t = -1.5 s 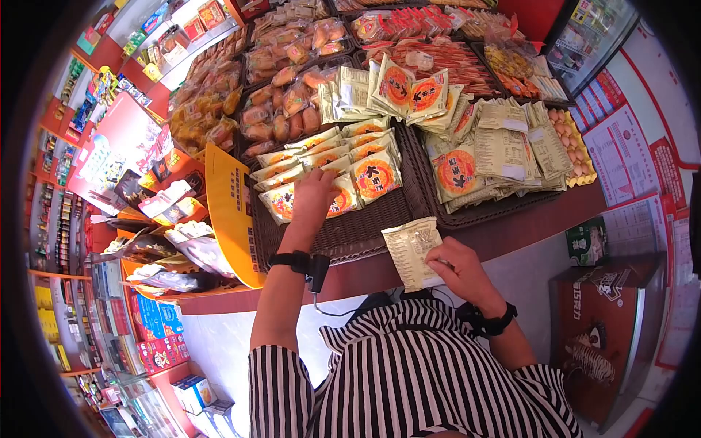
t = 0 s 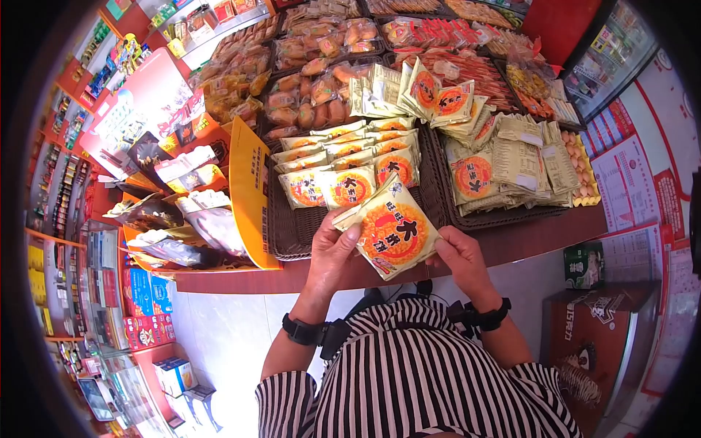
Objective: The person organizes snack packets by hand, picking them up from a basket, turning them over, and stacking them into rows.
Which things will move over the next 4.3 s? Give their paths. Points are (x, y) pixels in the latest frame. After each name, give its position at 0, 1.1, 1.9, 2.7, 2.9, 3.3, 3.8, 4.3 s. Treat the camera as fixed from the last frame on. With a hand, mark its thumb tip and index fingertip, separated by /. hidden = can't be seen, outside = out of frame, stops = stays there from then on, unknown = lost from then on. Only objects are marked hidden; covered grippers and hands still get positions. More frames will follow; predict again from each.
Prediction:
gold rice cracker packet with orange circle: (391, 228) (397, 256) (379, 273) (405, 184) stops
left hand: (352, 227)/(356, 208) (360, 233)/(361, 237) (367, 275)/(366, 254) (405, 177)/(405, 167) (401, 175)/(401, 165) (400, 178)/(403, 165) (398, 176)/(404, 163) (403, 175)/(409, 162)
right hand: (439, 241)/(431, 248) (441, 244)/(437, 248) (411, 265)/(409, 263) (464, 261)/(462, 259) (465, 260)/(464, 257) (464, 260)/(464, 255) (460, 264)/(461, 258) unknown

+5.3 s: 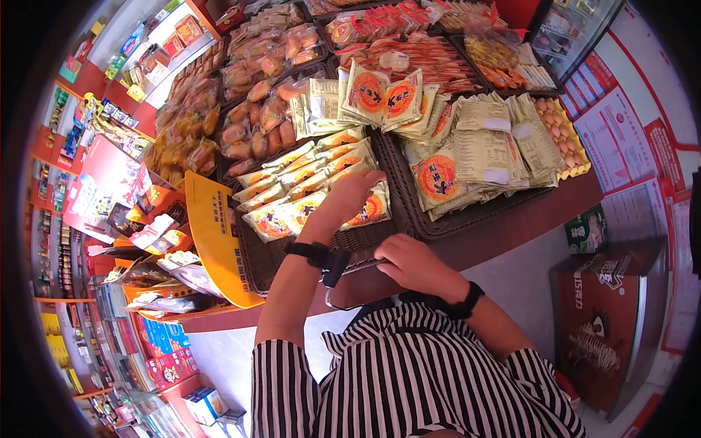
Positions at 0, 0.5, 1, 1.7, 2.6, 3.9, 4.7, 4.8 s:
left hand: (370, 193)/(380, 176) (348, 164)/(350, 153) (349, 158)/(351, 150) (346, 152)/(345, 145) (340, 141)/(338, 140) (356, 167)/(360, 156) (331, 186)/(332, 176) (338, 190)/(340, 181)
right hand: (380, 266)/(382, 258) (352, 254)/(346, 226) (350, 250)/(345, 221) (352, 245)/(344, 215) (356, 241)/(343, 216) (358, 235)/(342, 216) (366, 243)/(367, 237) (376, 248)/(376, 243)

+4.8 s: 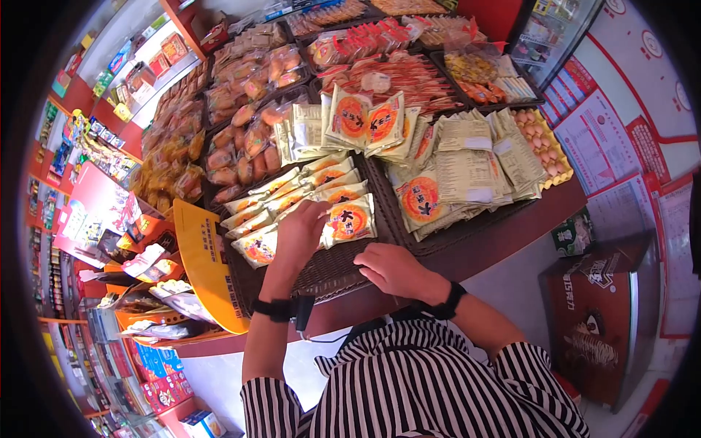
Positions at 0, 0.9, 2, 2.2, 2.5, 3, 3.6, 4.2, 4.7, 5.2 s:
gold rice cracker packet with orange circle: (464, 134) (468, 134) (315, 263) (283, 282) (264, 309) (266, 331) (265, 278) (266, 261) stops
left hand: (325, 217)/(326, 208) (475, 155)/(479, 147) (264, 271)/(256, 274) (238, 290)/(229, 292) (225, 311)/(215, 315) (239, 328)/(227, 331) (234, 283)/(223, 283) (250, 280)/(225, 266) (285, 283)/(280, 269) (289, 283)/(286, 272)
right hand: (364, 272)/(364, 267) (519, 231)/(518, 226) (343, 286)/(340, 275) (314, 301)/(318, 297) (282, 303)/(282, 293) (275, 316)/(280, 315) (273, 260)/(275, 259) (281, 241)/(280, 240) (277, 240)/(268, 228) (283, 248)/(279, 240)

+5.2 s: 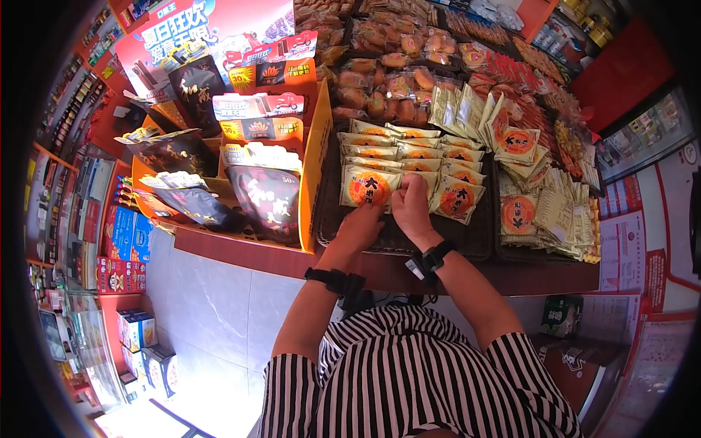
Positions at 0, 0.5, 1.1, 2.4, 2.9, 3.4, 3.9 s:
gold rice cracker packet with orange circle: (553, 214) (553, 214) (553, 214) (562, 214) (554, 203) (507, 249) (436, 249)
left hand: (381, 225)/(381, 213) (387, 224)/(385, 217) (392, 232)/(393, 226) (549, 236)/(568, 214) (550, 210)/(547, 201) (489, 249)/(487, 238) (394, 236)/(397, 242)
right hand: (400, 190)/(406, 180) (396, 202)/(400, 200) (419, 225)/(420, 222) (571, 253)/(572, 248) (573, 256)/(573, 251) (536, 254)/(533, 246) (481, 260)/(482, 265)

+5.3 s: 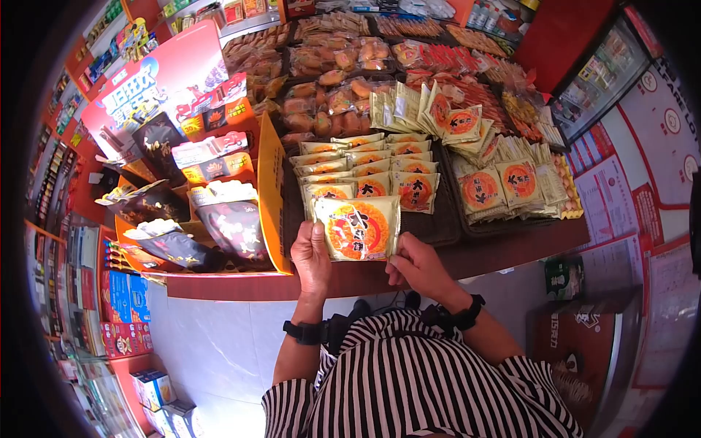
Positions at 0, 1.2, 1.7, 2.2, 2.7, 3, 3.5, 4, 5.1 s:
gold rice cracker packet with orange circle: (357, 229) (385, 212) (379, 203) stops
gold rice cracker packet with orange circle: (481, 189) (481, 189) (481, 189) (481, 189) (481, 189) (481, 189) (481, 189) (481, 189) (496, 187)
left hand: (318, 224)/(326, 232) (353, 216)/(352, 222) (351, 208)/(345, 206) (356, 210)/(346, 200) (354, 209)/(342, 196) (351, 213)/(339, 201) (428, 202)/(427, 189) (517, 209)/(516, 186) (494, 203)/(484, 178)
right hand: (392, 258)/(395, 258) (415, 212)/(413, 211) (405, 207)/(402, 201) (397, 213)/(402, 204) (401, 214)/(406, 202) (409, 215)/(412, 204) (504, 216)/(502, 211) (539, 204)/(549, 194) (552, 193)/(550, 185)

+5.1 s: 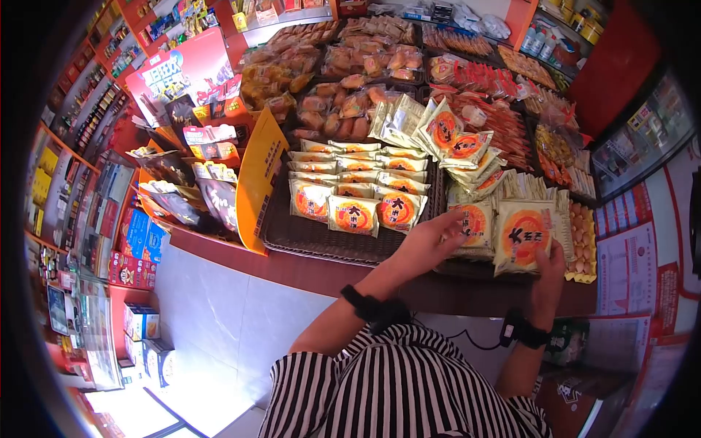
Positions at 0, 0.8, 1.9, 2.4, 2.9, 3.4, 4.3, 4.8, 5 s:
gold rice cracker packet with orange circle: (524, 235) (368, 244) (414, 263) (416, 265) (414, 261) (393, 240) (359, 234) (378, 278) (385, 247)
gold rice cracker packet with orange circle: (471, 224) (330, 231) (310, 210) (313, 210) (312, 211) (300, 209) stops
left hand: (460, 242)/(458, 211) (316, 222)/(326, 216) (315, 206)/(320, 197) (317, 204)/(321, 191) (315, 207)/(317, 190) (350, 253)/(356, 233) (323, 228)/(341, 214) (347, 302)/(366, 296) (340, 253)/(333, 220)
right hand: (542, 248)/(546, 238) (368, 251)/(366, 238) (418, 271)/(419, 258) (422, 272)/(422, 259) (419, 266)/(419, 254) (400, 249)/(398, 235) (387, 257)/(398, 228) (390, 271)/(392, 236) (407, 253)/(408, 221)

